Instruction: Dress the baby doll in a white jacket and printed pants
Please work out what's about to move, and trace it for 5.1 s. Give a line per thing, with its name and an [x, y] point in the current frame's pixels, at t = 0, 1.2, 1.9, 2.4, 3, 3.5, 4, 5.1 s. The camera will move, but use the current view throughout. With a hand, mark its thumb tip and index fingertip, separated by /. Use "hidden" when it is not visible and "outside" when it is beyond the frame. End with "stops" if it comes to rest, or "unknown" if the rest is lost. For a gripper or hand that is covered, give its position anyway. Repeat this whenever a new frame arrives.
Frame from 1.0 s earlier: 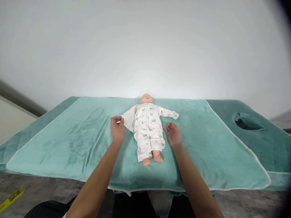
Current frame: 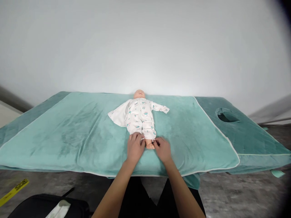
printed baby pants: [141, 128] [143, 133] [142, 134] [142, 134] [142, 136] [142, 138] [141, 140] [141, 140]
left hand: [143, 140]/[145, 138] [139, 146]/[142, 149] [138, 151]/[142, 149] [139, 151]/[138, 148] [133, 158]/[135, 159] [124, 133]/[127, 135] [116, 117]/[115, 118] [136, 96]/[137, 95]
right hand: [154, 141]/[153, 144] [157, 152]/[156, 155] [157, 153]/[158, 157] [158, 149]/[158, 154] [158, 150]/[157, 154] [156, 150]/[156, 157] [158, 135]/[158, 142] [143, 102]/[145, 104]

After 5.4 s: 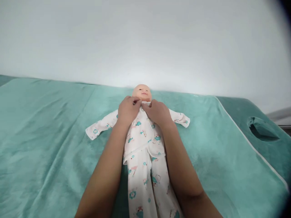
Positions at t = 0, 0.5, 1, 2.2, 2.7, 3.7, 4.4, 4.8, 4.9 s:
left hand: [139, 101]/[140, 102] [141, 102]/[139, 102] [139, 99]/[140, 101] [146, 99]/[145, 100] [146, 98]/[148, 99] [146, 100]/[146, 95] [144, 100]/[144, 94] [143, 100]/[142, 97] [144, 100]/[141, 99]
right hand: [142, 103]/[150, 109] [149, 100]/[151, 105] [148, 99]/[149, 103] [149, 100]/[148, 102] [148, 103]/[147, 101] [147, 103]/[147, 99] [146, 104]/[148, 100] [145, 104]/[146, 98] [145, 104]/[145, 98]

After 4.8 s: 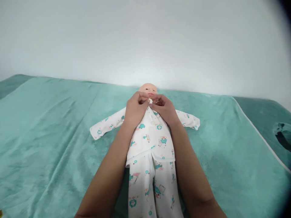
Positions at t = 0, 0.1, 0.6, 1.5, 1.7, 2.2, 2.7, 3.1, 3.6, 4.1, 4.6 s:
left hand: [149, 101]/[148, 98] [149, 101]/[147, 99] [150, 102]/[149, 97] [150, 103]/[150, 98] [149, 102]/[148, 97] [147, 99]/[146, 98] [145, 117]/[145, 118] [144, 120]/[144, 121] [147, 123]/[147, 124] [150, 122]/[149, 119] [152, 120]/[151, 120]
right hand: [151, 105]/[151, 99] [151, 105]/[151, 99] [150, 105]/[151, 100] [154, 101]/[151, 100] [153, 102]/[150, 101] [151, 103]/[154, 105] [149, 122]/[150, 118] [153, 119]/[151, 118] [154, 124]/[154, 126] [151, 121]/[154, 124] [154, 119]/[153, 123]

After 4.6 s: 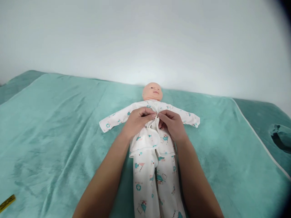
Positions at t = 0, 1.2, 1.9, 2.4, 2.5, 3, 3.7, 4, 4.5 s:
left hand: [157, 115]/[156, 116] [153, 117]/[156, 114] [155, 115]/[153, 113] [155, 114]/[153, 113] [154, 114]/[153, 115] [151, 128]/[151, 127] [163, 135]/[161, 136] [161, 134]/[161, 134] [162, 136]/[158, 135]
right hand: [158, 114]/[158, 119] [157, 119]/[159, 116] [157, 117]/[159, 115] [157, 116]/[159, 116] [155, 119]/[160, 120] [157, 139]/[158, 141] [163, 134]/[165, 138] [164, 132]/[162, 138] [162, 136]/[161, 137]

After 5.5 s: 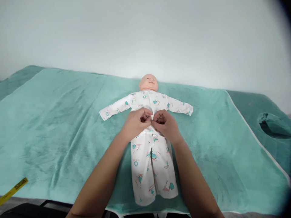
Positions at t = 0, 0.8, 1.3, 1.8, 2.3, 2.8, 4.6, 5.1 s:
white printed baby jacket: [149, 111] [150, 111] [152, 119] [157, 127] [156, 130] [150, 117] stops
left hand: [148, 120]/[151, 116] [153, 118]/[151, 115] [150, 125]/[149, 123] [134, 137]/[136, 133] [130, 145]/[132, 144] [105, 111]/[102, 110] [112, 129]/[115, 124] [113, 128]/[115, 125]
right hand: [151, 122]/[156, 120] [154, 116]/[156, 119] [156, 128]/[158, 128] [169, 139]/[166, 135] [170, 139]/[167, 137] [187, 109]/[188, 110] unknown

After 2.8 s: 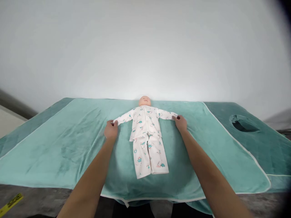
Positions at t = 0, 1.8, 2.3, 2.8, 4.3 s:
left hand: [116, 121]/[113, 121] [120, 134]/[122, 131] [121, 133]/[122, 131] unknown

